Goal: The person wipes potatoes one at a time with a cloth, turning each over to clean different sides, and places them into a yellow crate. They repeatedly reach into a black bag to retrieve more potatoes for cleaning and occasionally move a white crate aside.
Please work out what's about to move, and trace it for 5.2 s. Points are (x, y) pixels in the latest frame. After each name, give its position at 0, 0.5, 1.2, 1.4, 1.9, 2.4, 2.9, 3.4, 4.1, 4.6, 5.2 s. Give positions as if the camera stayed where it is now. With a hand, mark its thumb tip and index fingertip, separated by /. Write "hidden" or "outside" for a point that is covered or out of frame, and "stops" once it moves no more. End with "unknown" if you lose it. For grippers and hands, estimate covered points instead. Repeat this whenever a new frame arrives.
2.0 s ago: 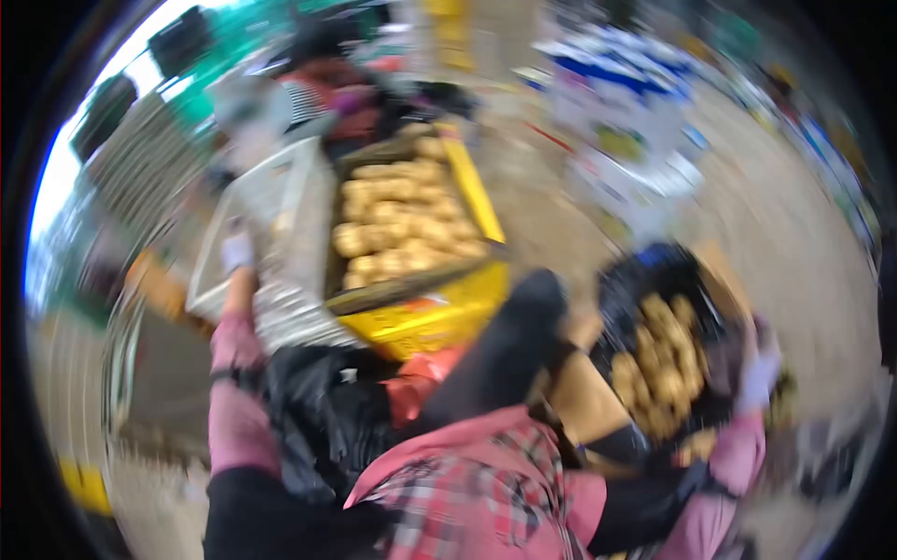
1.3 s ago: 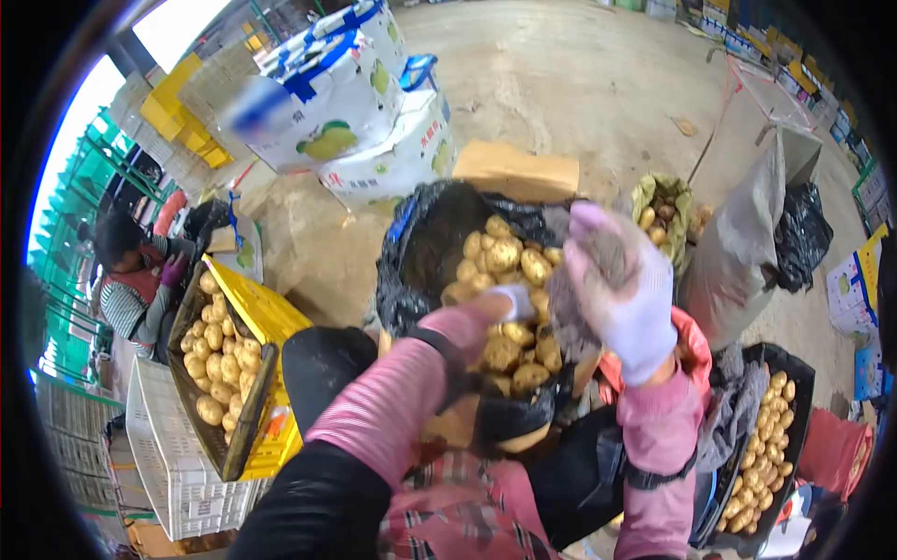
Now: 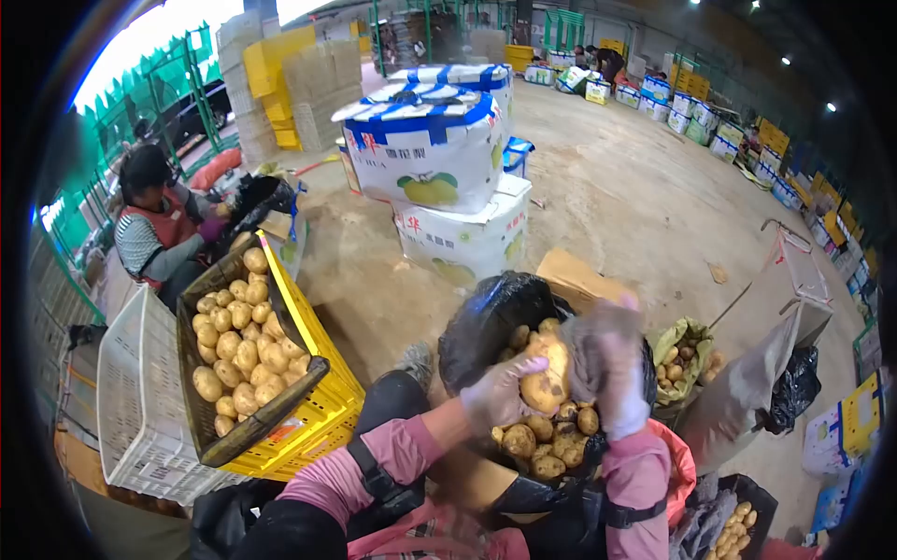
grey wiping cloth: (589, 353) (502, 331) (561, 342) (544, 339) (518, 359) (530, 377) (526, 371) (535, 379) (534, 345) (527, 375) (521, 403)
large oblong yellow potato: (544, 372) (479, 348) (527, 365) (511, 367) (481, 326) (504, 338) (498, 333) (514, 346) (494, 354) (522, 379) (246, 364)
left hand: (545, 357)/(563, 349) (472, 323)/(499, 314) (525, 340)/(538, 343) (502, 323)/(528, 333) (453, 299)/(493, 299) (481, 327)/(499, 317) (482, 320)/(502, 306) (493, 333)/(501, 313) (475, 326)/(499, 316) (516, 397)/(515, 349) (244, 352)/(233, 348)
right hand: (598, 335)/(624, 298) (478, 383)/(480, 333) (552, 338)/(560, 317) (511, 364)/(519, 332) (513, 362)/(528, 327) (515, 364)/(537, 324) (513, 366)/(536, 321) (512, 371)/(536, 324) (508, 351)/(518, 326) (560, 338)/(560, 332) (525, 359)/(523, 347)

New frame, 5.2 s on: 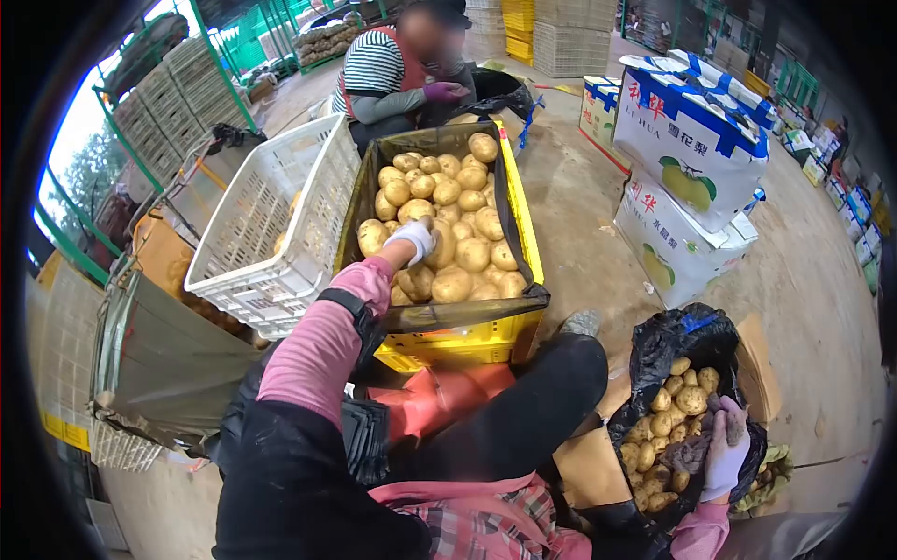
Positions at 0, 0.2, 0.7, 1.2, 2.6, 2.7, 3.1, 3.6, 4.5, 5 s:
grey wiping cloth: (692, 447) (701, 453) (785, 475) (789, 510) (742, 445) (736, 447) (717, 460) (718, 452) (759, 497) hidden
round potato with dark patches: hidden hidden hidden hidden (732, 419) (734, 412) (742, 417) (742, 412) (791, 461) hidden
left hand: (441, 232)/(427, 220) (434, 248)/(428, 239) (742, 388)/(735, 362) (656, 437)/(659, 422) (717, 447)/(750, 387) (721, 444)/(750, 379) (749, 410)/(754, 384) (746, 387)/(749, 382) (744, 387)/(744, 380) (742, 376)/(746, 368)
right hand: (722, 413)/(725, 400) (726, 413)/(732, 397) (812, 458)/(815, 447) (792, 493)/(810, 484) (766, 413)/(759, 398) (765, 417)/(758, 396) (759, 429)/(749, 402) (761, 426)/(758, 394) (783, 474)/(807, 461) unknown

